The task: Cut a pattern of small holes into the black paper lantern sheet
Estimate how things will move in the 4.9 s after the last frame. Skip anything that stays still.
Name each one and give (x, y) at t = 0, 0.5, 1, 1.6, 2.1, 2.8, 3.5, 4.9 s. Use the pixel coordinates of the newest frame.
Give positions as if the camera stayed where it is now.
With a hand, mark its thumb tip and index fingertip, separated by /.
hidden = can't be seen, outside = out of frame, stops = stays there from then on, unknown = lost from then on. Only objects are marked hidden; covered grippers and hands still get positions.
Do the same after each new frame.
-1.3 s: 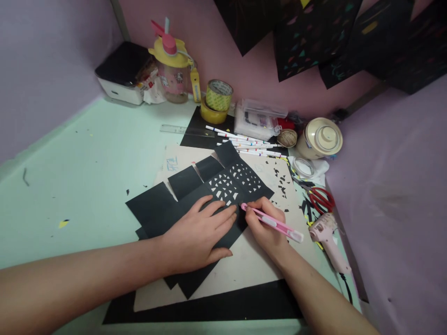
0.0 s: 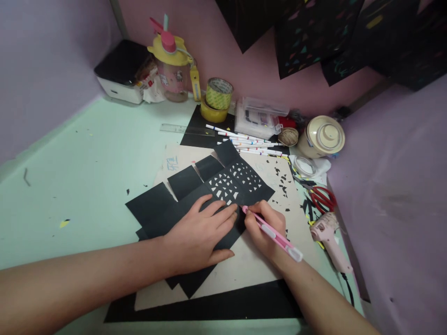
pink pen-style craft knife: (271, 232) (268, 231) (263, 238) (265, 240) (268, 237) (267, 233) (266, 237) (263, 234)

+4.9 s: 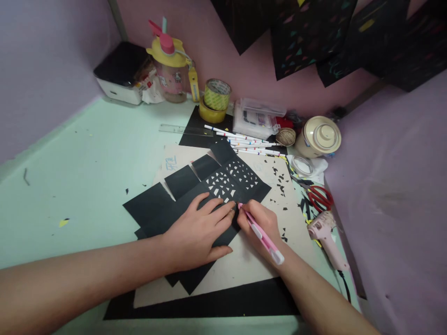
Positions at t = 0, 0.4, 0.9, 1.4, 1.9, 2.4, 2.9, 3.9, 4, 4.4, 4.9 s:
black paper lantern sheet with cut holes: (200, 207) (199, 207) (200, 207) (200, 207) (199, 207) (200, 207) (210, 202) stops
pink pen-style craft knife: (261, 233) (261, 229) (265, 230) (264, 231) (264, 233) (271, 227) (318, 223) (269, 218) (269, 218) (267, 216) (268, 215)
left hand: (233, 248)/(236, 217) (233, 247)/(235, 217) (233, 247)/(234, 216) (233, 248)/(233, 216) (233, 248)/(235, 216) (232, 248)/(235, 216) (218, 244)/(229, 228) (216, 241)/(228, 237) stops
right hand: (242, 210)/(243, 220) (242, 209)/(241, 215) (245, 210)/(245, 218) (243, 211)/(245, 219) (243, 211)/(246, 221) (247, 206)/(247, 209) (281, 210)/(276, 209) (246, 221)/(253, 224) stops

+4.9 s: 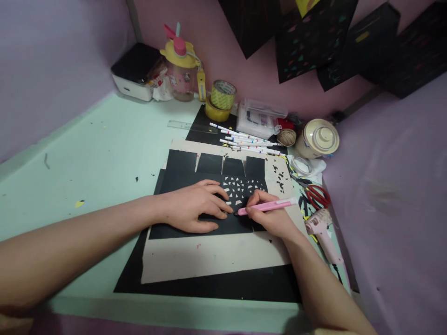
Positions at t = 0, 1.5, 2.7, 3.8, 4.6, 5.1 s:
black paper lantern sheet with cut holes: (215, 194) (219, 191) (221, 190) (219, 186) (225, 189) (225, 187)
pink pen-style craft knife: (267, 206) (273, 198) (273, 197) (272, 198) (272, 198) (281, 195)
left hand: (217, 225)/(227, 225) (236, 211)/(229, 211) (229, 200)/(239, 205) (237, 212)/(234, 213) (232, 190)/(234, 196) (224, 179)/(233, 165)
right hand: (248, 209)/(253, 212) (254, 194)/(257, 198) (253, 195)/(255, 198) (252, 195)/(254, 198) (253, 195)/(255, 198) (262, 187)/(265, 193)

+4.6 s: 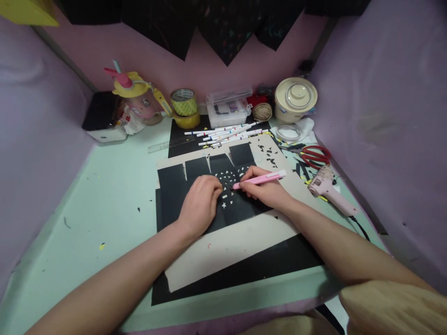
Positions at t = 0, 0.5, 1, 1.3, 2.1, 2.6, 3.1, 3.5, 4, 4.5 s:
pink pen-style craft knife: (259, 180) (267, 173) (265, 174) (265, 174) (260, 180) (258, 185) (261, 202) stops
left hand: (218, 188)/(222, 192) (207, 180)/(207, 166) (220, 188)/(223, 182) (220, 196)/(224, 178) (233, 210)/(230, 183) (233, 211)/(230, 184) (231, 206)/(227, 181) (231, 205)/(226, 180) unknown
right hand: (240, 184)/(243, 186) (247, 173)/(252, 177) (245, 174)/(250, 178) (245, 174)/(251, 179) (240, 183)/(245, 186) (236, 189)/(240, 190) (238, 194)/(239, 195) (239, 196)/(240, 200) stops

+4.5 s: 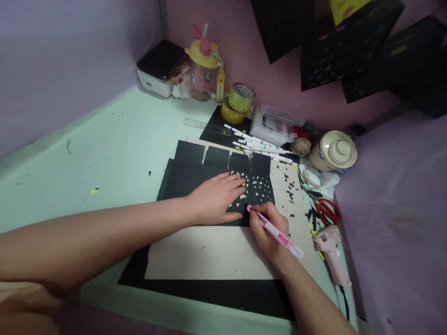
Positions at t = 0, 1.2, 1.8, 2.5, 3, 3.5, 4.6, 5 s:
right hand: (253, 212)/(253, 216) (251, 213)/(251, 216) (251, 215)/(252, 219) (251, 214)/(251, 217) (251, 214)/(252, 219) (251, 214)/(252, 219) (253, 222)/(255, 222) (251, 223)/(253, 223)

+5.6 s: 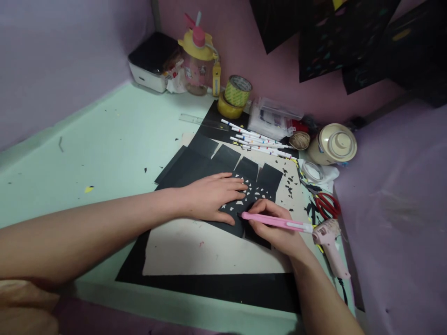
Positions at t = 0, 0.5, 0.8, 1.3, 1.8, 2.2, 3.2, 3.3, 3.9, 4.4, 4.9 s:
pink pen-style craft knife: (277, 221) (276, 219) (273, 207) (271, 202) (271, 203) (270, 202) (270, 202) (271, 202) (270, 201) (295, 207) (278, 221)
right hand: (250, 218)/(252, 218) (250, 217)/(251, 217) (251, 213)/(248, 213) (252, 213)/(248, 211) (252, 214)/(248, 211) (251, 212)/(249, 211) (250, 213)/(249, 211) (251, 213)/(249, 211) (251, 211)/(250, 210) (263, 199)/(260, 198) (249, 206)/(250, 211)

